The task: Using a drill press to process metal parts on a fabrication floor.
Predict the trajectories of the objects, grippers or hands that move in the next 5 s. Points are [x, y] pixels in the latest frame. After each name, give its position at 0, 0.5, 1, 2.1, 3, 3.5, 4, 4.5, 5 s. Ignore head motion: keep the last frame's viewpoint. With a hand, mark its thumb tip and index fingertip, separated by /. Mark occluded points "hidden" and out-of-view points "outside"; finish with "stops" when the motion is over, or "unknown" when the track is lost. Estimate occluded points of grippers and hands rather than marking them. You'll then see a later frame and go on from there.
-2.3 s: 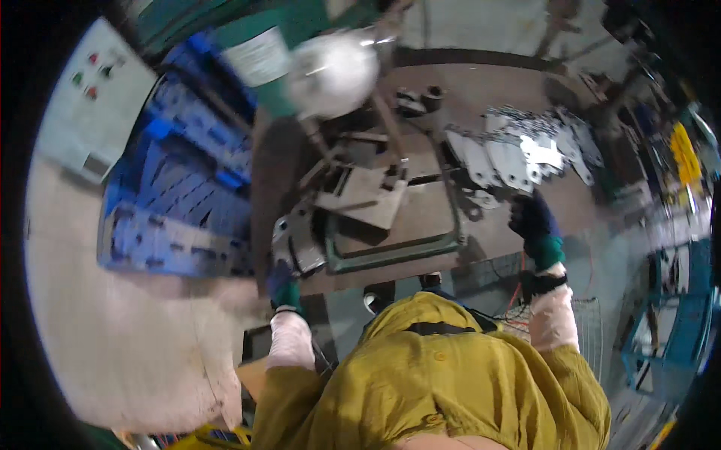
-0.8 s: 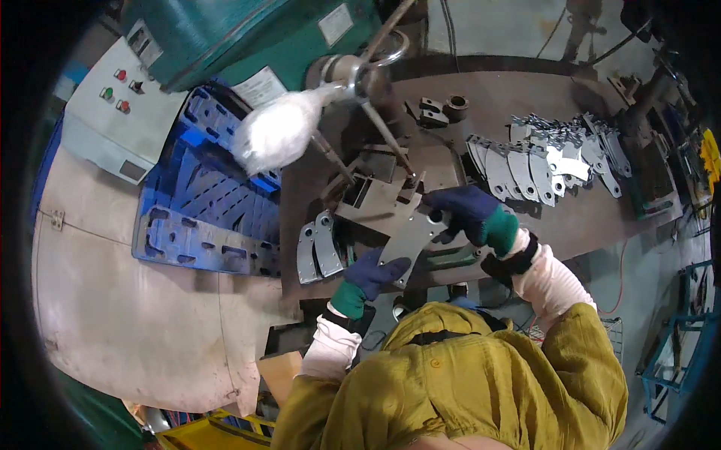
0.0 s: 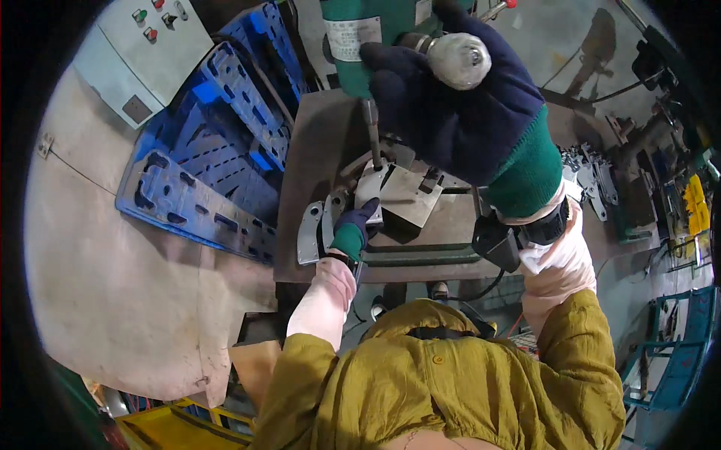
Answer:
drill press feed handle with plastic-wrapped grip: [456, 60] [443, 151] [443, 145] [461, 112] [437, 116] [473, 63] [465, 64] stops
curved metal plate with holes: [370, 191] [372, 191] [374, 190] [375, 191] [365, 192] [376, 189] [340, 224] [308, 230] [311, 229]
left hand: [378, 218]/[370, 199] [374, 195]/[374, 203] [382, 198]/[374, 215] [375, 202]/[364, 201] [367, 205]/[360, 215] [377, 196]/[374, 203] [334, 249]/[325, 241] [298, 239]/[288, 237] [300, 244]/[294, 242]
right hand: [464, 7]/[407, 18] [429, 116]/[387, 114] [416, 163]/[411, 157] [441, 121]/[448, 108] [421, 138]/[424, 132] [461, 31]/[407, 43] [487, 94]/[445, 98] [528, 175]/[503, 180] [531, 226]/[536, 212]

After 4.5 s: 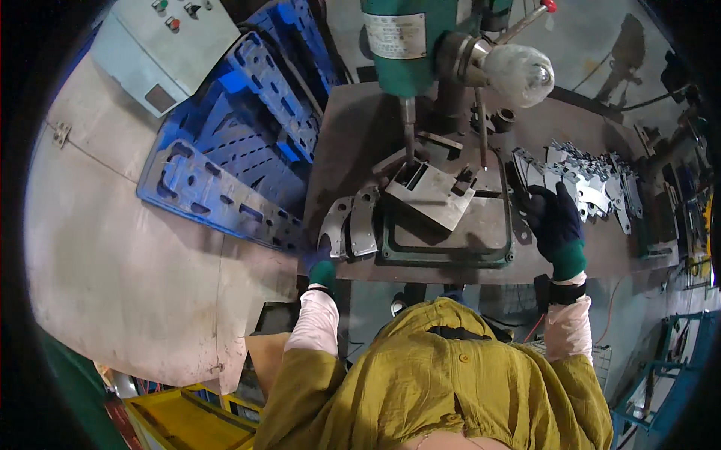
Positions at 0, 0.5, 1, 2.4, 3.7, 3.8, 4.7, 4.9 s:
drill press feed handle with plastic-wrapped grip: [515, 73] [515, 73] [515, 73] [515, 73] [515, 70] [518, 70] [496, 145] [478, 167]
curved metal plate with holes: hidden hidden hidden [542, 187] [402, 188] stops
left hand: [323, 234]/[312, 232] [324, 239]/[318, 236] [338, 240]/[323, 240] [352, 244]/[324, 232] [411, 196]/[407, 212] [409, 193]/[401, 205] [404, 198]/[404, 203] [405, 198]/[403, 202]
right hand: [560, 185]/[535, 187] [558, 235]/[564, 221] [557, 209]/[559, 210] [574, 194]/[567, 188] [533, 27]/[432, 54] [526, 24]/[427, 53] [504, 107]/[453, 105] [470, 148]/[424, 138]

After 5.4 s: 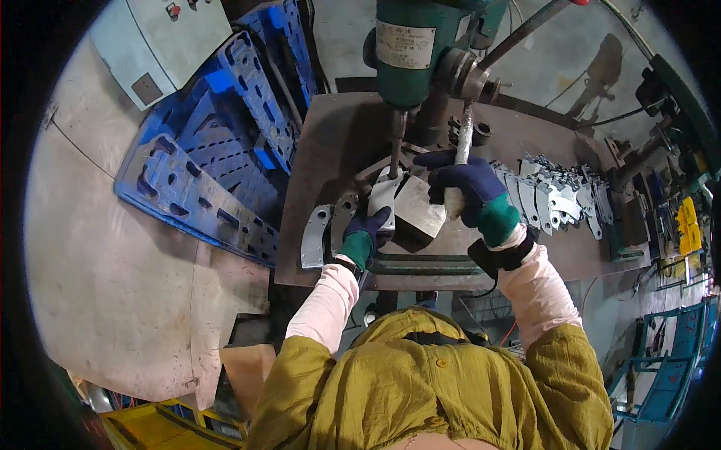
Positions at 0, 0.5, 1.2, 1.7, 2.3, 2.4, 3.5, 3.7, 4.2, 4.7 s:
drill press feed handle with plastic-wrapped grip: [461, 157] [468, 142] [476, 134] [496, 97] [457, 155] [459, 159] [527, 89] stops
curved metal plate with holes: [383, 196] [385, 195] [384, 193] [383, 198] [382, 199] [383, 198] [318, 231] stops
left hand: [387, 206]/[380, 209] [385, 219]/[378, 215] [385, 208]/[385, 212] [389, 212]/[376, 209] [387, 208]/[385, 217] [386, 207]/[384, 215] [305, 246]/[297, 248] [309, 245]/[293, 246] [302, 256]/[284, 247] [312, 248]/[290, 241]
right hand: [440, 178]/[427, 164] [447, 164]/[447, 151] [459, 145]/[468, 130] [484, 96]/[490, 81] [442, 179]/[431, 169] [446, 177]/[428, 168] [519, 206]/[497, 211] [528, 214]/[509, 218] [512, 230]/[530, 219] [501, 221]/[513, 211]

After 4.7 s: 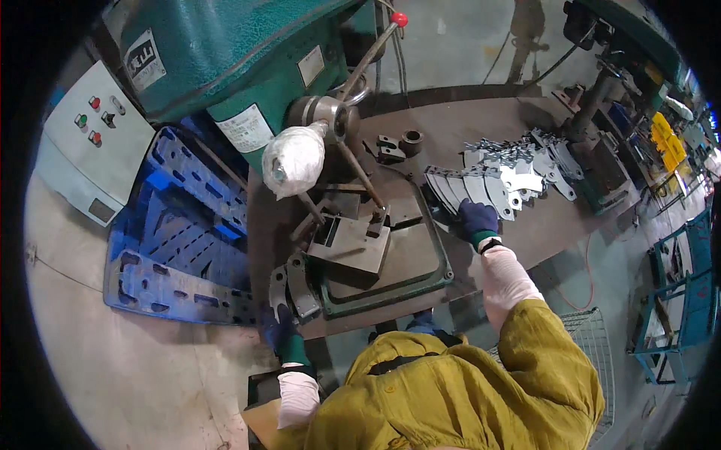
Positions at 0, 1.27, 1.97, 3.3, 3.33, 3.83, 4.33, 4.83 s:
drill press feed handle with plastic-wrapped grip: [295, 159] [295, 159] [295, 159] [346, 225] [347, 227] [367, 192] [381, 166] [386, 156]
curved metal plate with holes: hidden [424, 239] [340, 248] [334, 240] stops
left hand: [283, 307]/[264, 305] [340, 287]/[334, 270] [347, 274]/[345, 275] [335, 250]/[331, 249] [335, 249]/[331, 248] [334, 250]/[339, 256] [337, 252]/[335, 255] [337, 262]/[336, 252]
right hand: [458, 224]/[467, 210] [467, 241]/[456, 224] [375, 128]/[314, 158] [336, 210]/[306, 206] [336, 222]/[309, 215] [351, 233]/[337, 220] [359, 199]/[359, 187] [366, 179]/[369, 164]

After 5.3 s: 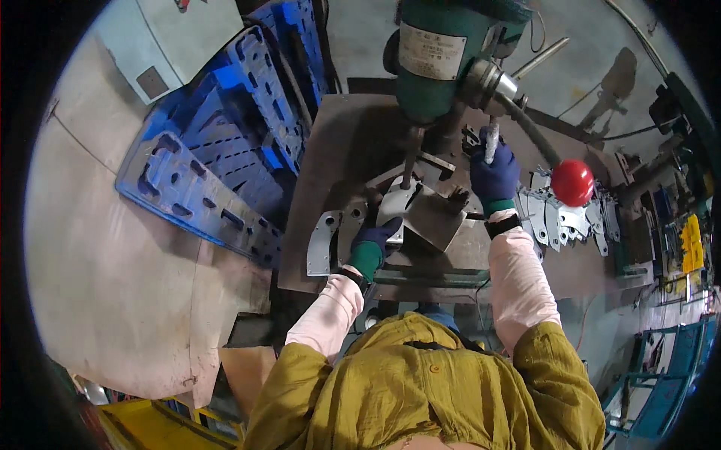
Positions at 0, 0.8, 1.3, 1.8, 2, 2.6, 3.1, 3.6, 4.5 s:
drill press feed handle with plastic-wrapped grip: [492, 142] [504, 113] [480, 170] [547, 97] [548, 100] [539, 94] [476, 86] stops
curved metal plate with holes: [393, 207] [397, 208] [397, 207] [392, 218] [388, 231] [318, 242] stops
curved metal plate with holes: hidden hidden hidden hidden hidden hidden [534, 240] [525, 233] [495, 252]
left hand: [396, 215]/[395, 225] [402, 216]/[389, 220] [398, 211]/[395, 220] [390, 223]/[390, 218] [380, 244]/[376, 234] [310, 250]/[299, 248] [319, 263]/[301, 256] [321, 251]/[296, 241] [442, 256]/[441, 226]
right hand: [477, 148]/[484, 130] [486, 136]/[495, 132] [466, 193]/[448, 178] [550, 79]/[487, 76] [550, 74]/[481, 77] [558, 86]/[488, 76] [550, 199]/[548, 208] [530, 258]/[537, 259] [524, 248]/[514, 246]

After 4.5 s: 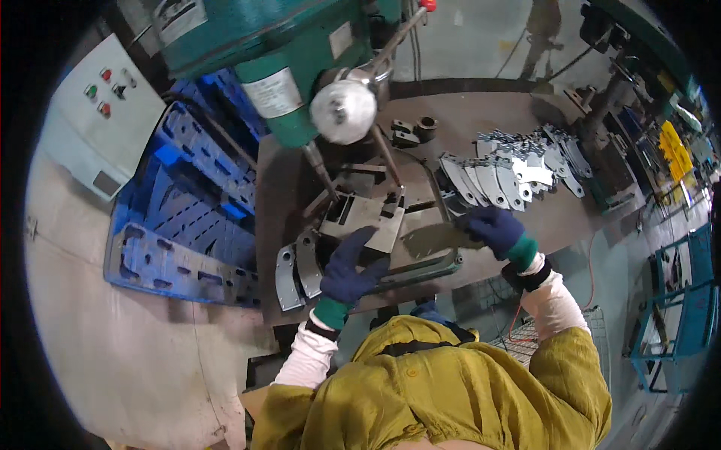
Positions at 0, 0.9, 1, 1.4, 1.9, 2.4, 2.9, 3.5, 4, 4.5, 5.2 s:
drill press feed handle with plastic-wrapped grip: [344, 110] [391, 84] [395, 83] [403, 82] [391, 181] [398, 145] [403, 135] [415, 125] [421, 100] [394, 178] [425, 64]
curved metal plate with holes: [437, 237] [340, 225] [338, 222] [337, 222] [337, 222] [340, 221] [339, 222] [342, 224] [338, 226] [338, 224] [329, 252]
left hand: [384, 259]/[373, 232] [342, 239]/[346, 241] [343, 237]/[345, 239] [339, 232]/[345, 239] [342, 234]/[341, 233] [342, 235]/[342, 241] [339, 236]/[333, 232] [345, 236]/[346, 243] [340, 235]/[334, 232] [341, 232]/[344, 235] [324, 270]/[327, 266]
right hand: [467, 224]/[458, 225] [369, 44]/[302, 96] [362, 45]/[294, 99] [356, 56]/[298, 98] [359, 200]/[340, 189] [370, 179]/[367, 168] [380, 156]/[383, 142] [394, 135]/[398, 120] [397, 111]/[408, 102] [358, 167]/[329, 173] [367, 53]/[308, 90]

